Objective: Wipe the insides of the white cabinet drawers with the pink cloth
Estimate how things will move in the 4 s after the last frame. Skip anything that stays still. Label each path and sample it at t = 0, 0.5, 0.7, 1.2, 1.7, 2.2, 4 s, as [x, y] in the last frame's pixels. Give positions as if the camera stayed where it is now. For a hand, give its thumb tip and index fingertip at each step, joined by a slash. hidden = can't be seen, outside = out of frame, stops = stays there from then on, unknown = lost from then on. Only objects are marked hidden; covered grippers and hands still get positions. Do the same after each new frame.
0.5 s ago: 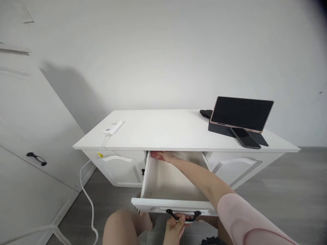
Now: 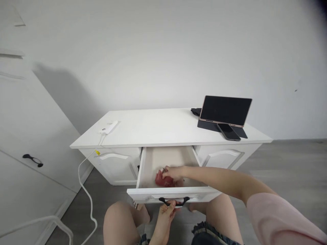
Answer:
pink patterned cloth: [166, 179] [174, 170] [173, 156] [175, 156] [179, 181] [216, 173] [136, 182]
white drawer with black handle: [172, 190] [172, 189] [172, 189] [173, 189] [172, 188] [172, 189] [172, 174]
left hand: [174, 201]/[175, 206] [173, 201]/[176, 204] [173, 201]/[175, 204] [174, 201]/[176, 204] [174, 202]/[175, 205] [171, 204]/[169, 203] [172, 196]/[170, 192]
right hand: [173, 183]/[162, 179] [180, 170]/[172, 166] [178, 158]/[172, 156] [179, 161]/[175, 154] [184, 190]/[179, 185] [226, 179]/[214, 166] [144, 188]/[134, 183]

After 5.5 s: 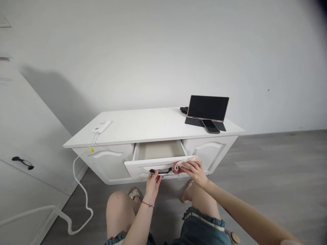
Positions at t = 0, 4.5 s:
white drawer with black handle: [160, 162] [160, 149]
left hand: [158, 170]/[155, 173] [159, 186]/[157, 184]

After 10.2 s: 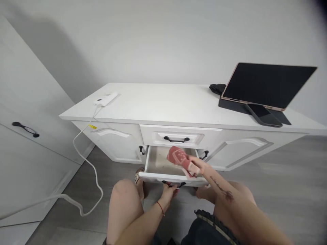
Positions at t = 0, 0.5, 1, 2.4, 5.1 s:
pink patterned cloth: hidden [202, 165] [191, 160] [161, 165] [180, 164]
white drawer with black handle: [172, 176] [172, 167] [172, 162] hidden [172, 156]
left hand: [176, 185]/[171, 182] [177, 176]/[174, 177] [178, 171]/[175, 171] unknown

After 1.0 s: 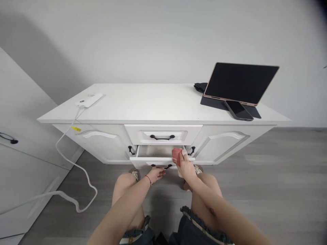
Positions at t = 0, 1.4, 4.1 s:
pink patterned cloth: [178, 157] [149, 164] [167, 161]
right hand: [179, 162]/[180, 153] [153, 170]/[150, 167] [169, 155]/[166, 155]

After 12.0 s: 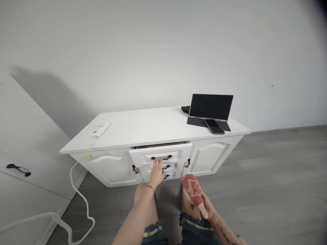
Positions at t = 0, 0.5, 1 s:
pink patterned cloth: [194, 193] [210, 191] hidden
white drawer with black handle: [161, 153] [163, 162] [164, 171]
left hand: [162, 170]/[163, 157] [163, 185]/[165, 171] [166, 189]/[168, 181]
right hand: [194, 190]/[192, 194] [214, 189]/[206, 191] unknown

